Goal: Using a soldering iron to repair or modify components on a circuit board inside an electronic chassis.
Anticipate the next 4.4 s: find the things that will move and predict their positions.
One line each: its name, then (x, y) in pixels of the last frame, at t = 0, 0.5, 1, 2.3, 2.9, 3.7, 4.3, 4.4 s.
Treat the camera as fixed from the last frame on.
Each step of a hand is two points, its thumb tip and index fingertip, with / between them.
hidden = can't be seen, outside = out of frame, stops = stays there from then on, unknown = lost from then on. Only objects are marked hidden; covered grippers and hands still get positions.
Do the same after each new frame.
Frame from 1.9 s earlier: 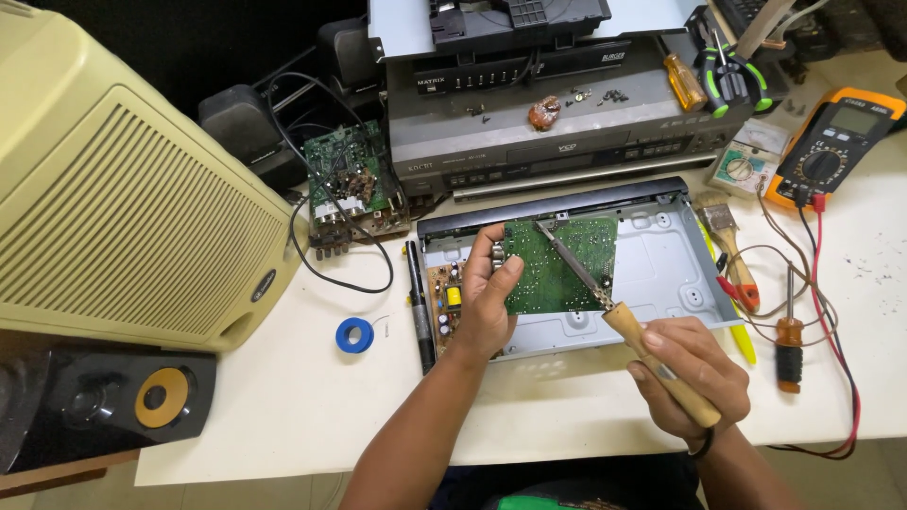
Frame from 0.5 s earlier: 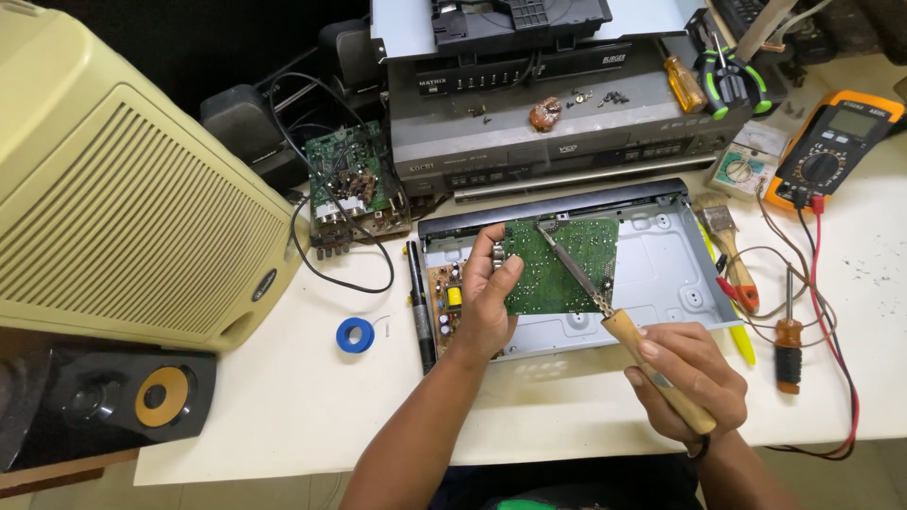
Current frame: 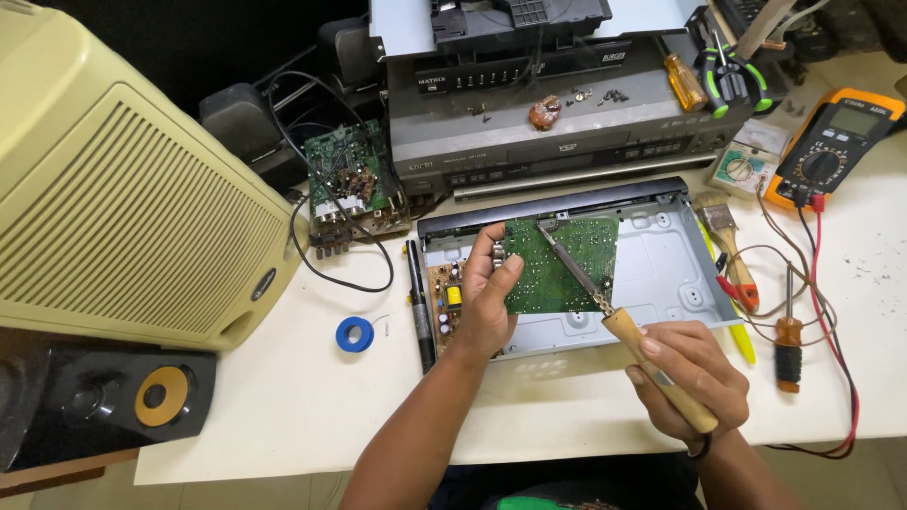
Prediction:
wooden-handled soldering iron: (622, 324) (624, 324) (624, 323) (635, 142) (644, 133) (651, 144) (666, 144) (673, 148)
green circuit board with RCA jacks: (558, 265) (559, 265) (558, 265) (515, 238) stops
left hand: (517, 264)/(511, 231) (517, 265)/(511, 231) (517, 264)/(510, 231) (479, 242)/(469, 228) stops
right hand: (633, 366)/(649, 347) (634, 364)/(653, 345) (634, 366)/(653, 345) (645, 152)/(650, 134) (657, 143)/(657, 128) (669, 146)/(667, 138) (691, 146)/(685, 139) (699, 153)/(693, 145)

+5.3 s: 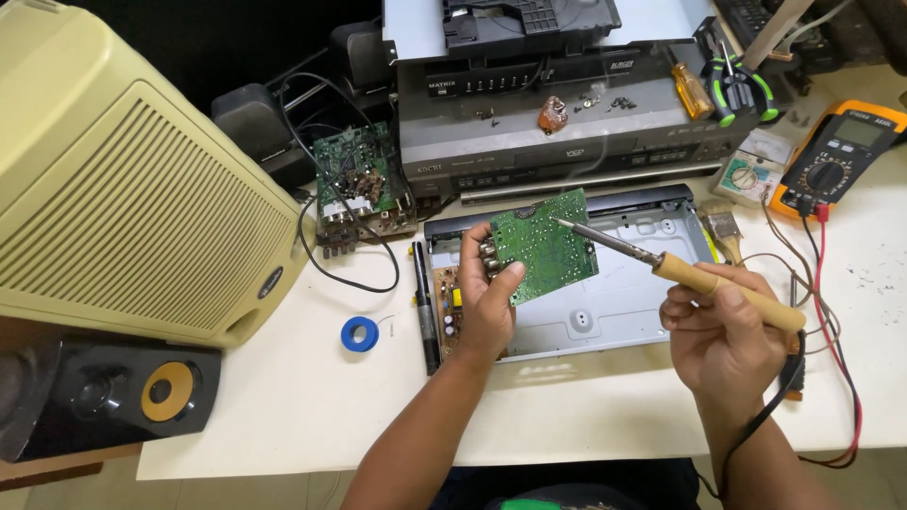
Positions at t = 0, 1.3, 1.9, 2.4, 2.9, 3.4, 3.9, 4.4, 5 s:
wooden-handled soldering iron: (677, 271) (623, 297) (611, 308) (606, 315) (595, 321) (589, 320) stops
green circuit board with RCA jacks: (543, 246) (547, 250) (552, 241) (560, 232) (560, 215) stops
left hand: (517, 267)/(497, 228) (521, 269)/(503, 229) (533, 267)/(509, 229) (537, 267)/(520, 233) (552, 270)/(530, 238) stops
right hand: (728, 288)/(704, 270) (641, 339)/(651, 304) (624, 354)/(641, 326) (613, 362)/(636, 338) (602, 368)/(627, 344) (596, 368)/(622, 344) (600, 371)/(625, 349) (599, 371)/(625, 349) (594, 370)/(617, 348)

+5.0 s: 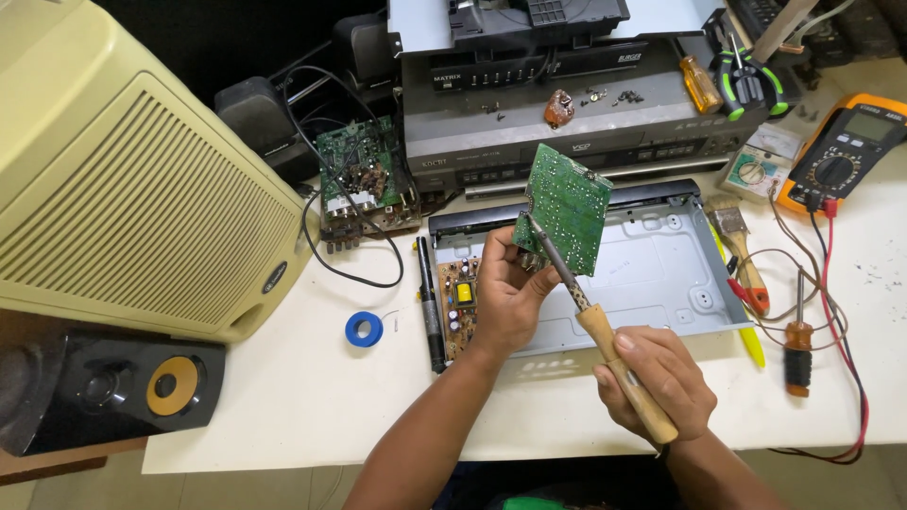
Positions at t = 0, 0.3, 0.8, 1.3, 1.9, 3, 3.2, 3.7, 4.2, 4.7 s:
left hand: (561, 271)/(536, 238) (562, 271)/(537, 239) (563, 270)/(537, 239) (562, 270)/(538, 239) (562, 271)/(537, 238) (539, 264)/(526, 231) stops
right hand: (599, 368)/(623, 346) (600, 369)/(623, 348) (604, 368)/(629, 348) (603, 367)/(627, 348) (604, 368)/(626, 349) (593, 355)/(613, 336) (590, 352)/(610, 333) stops

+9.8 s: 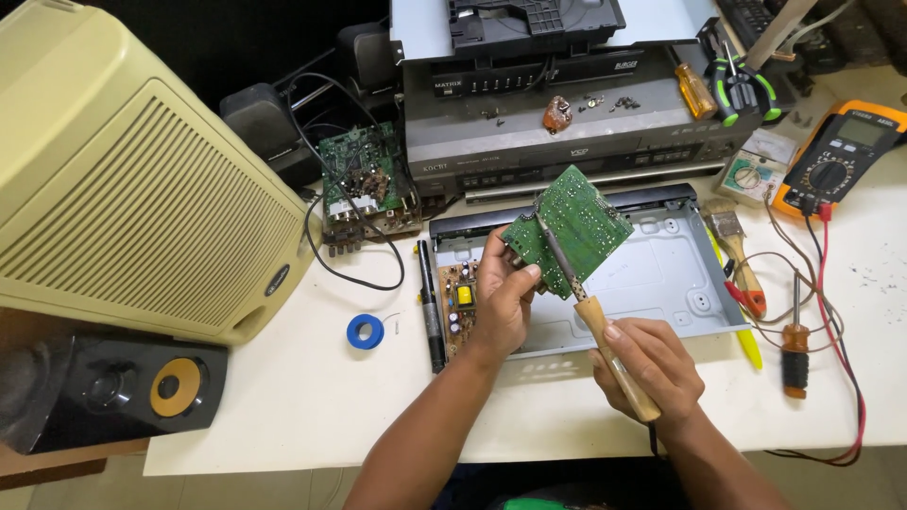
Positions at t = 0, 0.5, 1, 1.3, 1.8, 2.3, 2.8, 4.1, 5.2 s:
wooden-handled soldering iron: (591, 312) (616, 315) (614, 324) (610, 322) (610, 324) (612, 324) (612, 326) (615, 319) (707, 309)
green circuit board with RCA jacks: (568, 231) (566, 243) (561, 257) stops
left hand: (536, 269)/(528, 233) (524, 265)/(522, 232) (512, 262)/(513, 227) stops
right hand: (594, 352)/(611, 335) (618, 354)/(637, 339) (618, 362)/(634, 344) (614, 362)/(630, 344) (615, 361)/(630, 346) (616, 362)/(631, 345) (617, 363)/(632, 346) (619, 358)/(634, 341) (704, 354)/(730, 345)

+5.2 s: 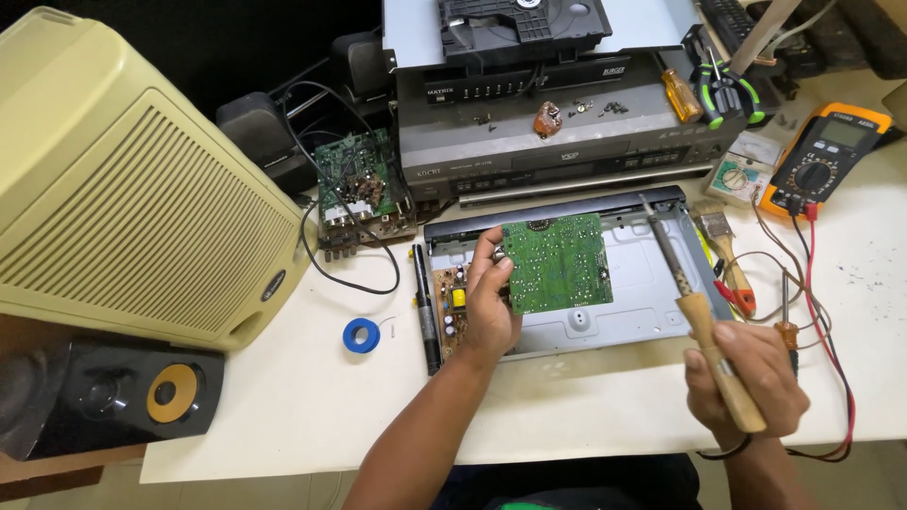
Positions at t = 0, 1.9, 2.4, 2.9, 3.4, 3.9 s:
wooden-handled soldering iron: (696, 309) outside hidden hidden hidden hidden
green circuit board with RCA jacks: (556, 264) (580, 285) stops
left hand: (507, 267)/(510, 234) (575, 328)/(534, 247) (574, 325)/(539, 258) (572, 326)/(535, 265) (550, 438)/(529, 411) (546, 435)/(525, 423)
right hand: (695, 353)/(719, 344) outside unknown

